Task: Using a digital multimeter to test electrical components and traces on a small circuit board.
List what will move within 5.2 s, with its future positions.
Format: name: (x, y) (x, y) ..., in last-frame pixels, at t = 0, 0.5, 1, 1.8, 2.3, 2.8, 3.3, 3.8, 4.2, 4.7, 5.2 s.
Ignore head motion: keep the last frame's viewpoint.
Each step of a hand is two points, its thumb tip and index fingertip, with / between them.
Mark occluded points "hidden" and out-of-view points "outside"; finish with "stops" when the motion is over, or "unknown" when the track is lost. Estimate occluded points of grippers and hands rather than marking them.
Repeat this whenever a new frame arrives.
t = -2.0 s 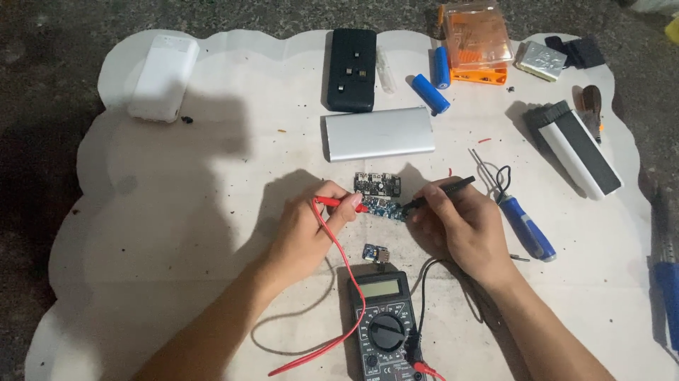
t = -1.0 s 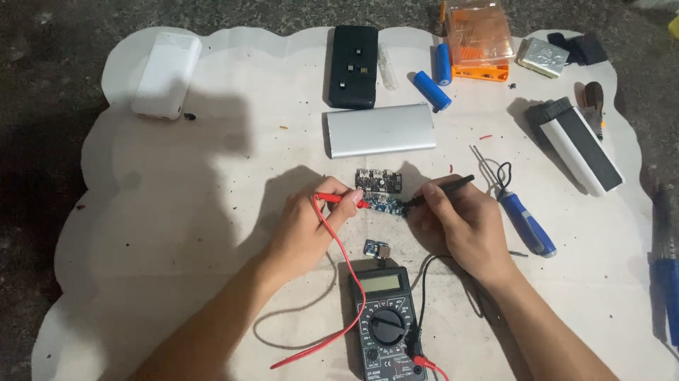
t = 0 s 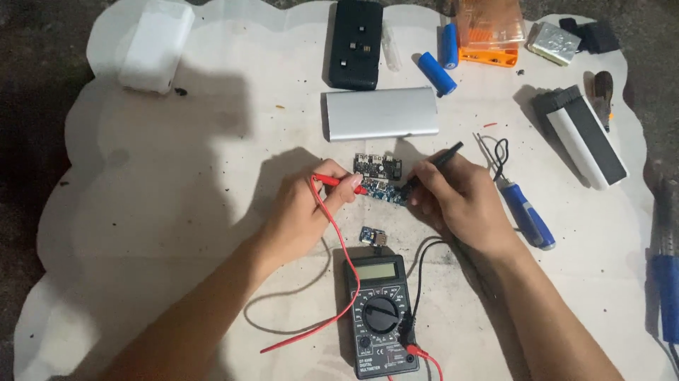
red multimeter probe: (339, 184) (337, 182) (320, 175) (334, 190) (339, 194) (339, 195) (338, 196) (342, 199) (339, 196) stops
black multimeter probe: (433, 167) (446, 155) (422, 187) (446, 178) (434, 183) stops
left hand: (359, 181)/(351, 197) (355, 174)/(351, 190) (335, 164)/(338, 177) (355, 184)/(347, 199) (357, 191)/(348, 201) (355, 189)/(348, 203) (356, 192)/(347, 203) (359, 195)/(349, 204) (358, 191)/(349, 200) stops
right hand: (421, 175)/(411, 190) (436, 154)/(424, 169) (392, 202)/(400, 177) (428, 173)/(413, 175) (413, 175)/(401, 198) (412, 174)/(399, 192) (416, 175)/(403, 193) (414, 178)/(403, 197) (418, 171)/(403, 190) (415, 177)/(401, 193) (413, 183)/(401, 200)

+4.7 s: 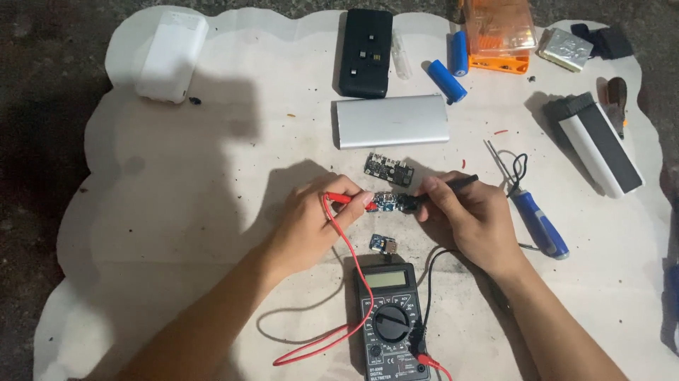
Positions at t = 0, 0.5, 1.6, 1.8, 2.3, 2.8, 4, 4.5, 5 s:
red multimeter probe: (350, 201) (350, 200) (337, 190) (338, 192) (354, 199) stops
black multimeter probe: (443, 189) (441, 190) (428, 196) (428, 191) (442, 174) (444, 181) stops
left hand: (369, 195)/(358, 204) (369, 196)/(360, 205) (358, 184)/(353, 199) (358, 183)/(352, 199) (372, 194)/(366, 200) stops
right hand: (425, 184)/(411, 199) (423, 190)/(411, 206) (405, 209)/(404, 192) (407, 207)/(407, 186) (424, 221)/(431, 151) (421, 181)/(415, 182) (427, 185)/(416, 188) (424, 186)/(413, 191) (427, 184)/(419, 190)

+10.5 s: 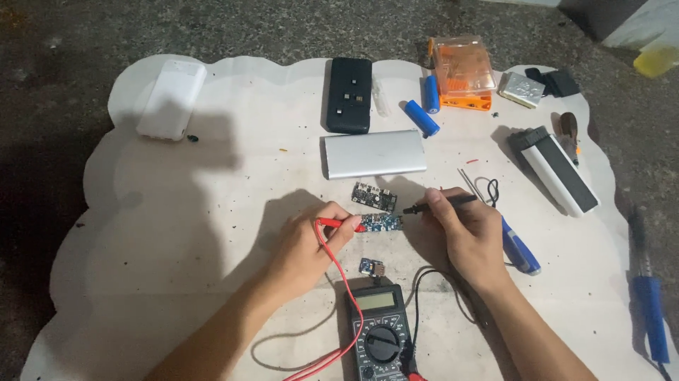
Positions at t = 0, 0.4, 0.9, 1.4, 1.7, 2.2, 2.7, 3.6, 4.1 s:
red multimeter probe: (341, 224) (333, 218) (331, 212) (330, 217) (331, 218) (329, 217) (325, 215) (335, 220) (331, 222)
black multimeter probe: (440, 204) (436, 209) (419, 216) (421, 215) (421, 216) (412, 209) (408, 217) (410, 220) (413, 231)
left hand: (356, 222)/(348, 232) (351, 212)/(347, 225) (346, 204)/(343, 217) (348, 210)/(342, 224) (348, 211)/(341, 225) (345, 211)/(338, 223) (341, 208)/(336, 220) (350, 219)/(347, 229) (345, 217)/(342, 233)
right hand: (434, 194)/(422, 205) (421, 195)/(415, 214) (404, 214)/(396, 216) (404, 213)/(394, 215) (406, 214)/(396, 215) (392, 220)/(389, 209) (391, 236)/(387, 219) (395, 234)/(389, 224) (392, 240)/(387, 232)

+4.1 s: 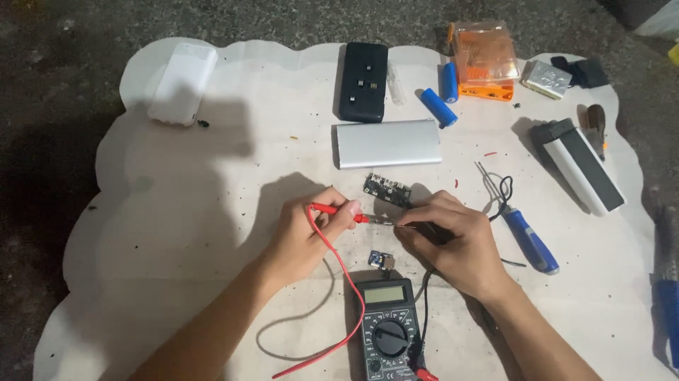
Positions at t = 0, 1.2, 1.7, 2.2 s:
red multimeter probe: (338, 212) (344, 223) (343, 223) (323, 215)
left hand: (354, 207)/(350, 224) (359, 215)/(345, 232) (359, 216)/(349, 229) (339, 204)/(344, 209)

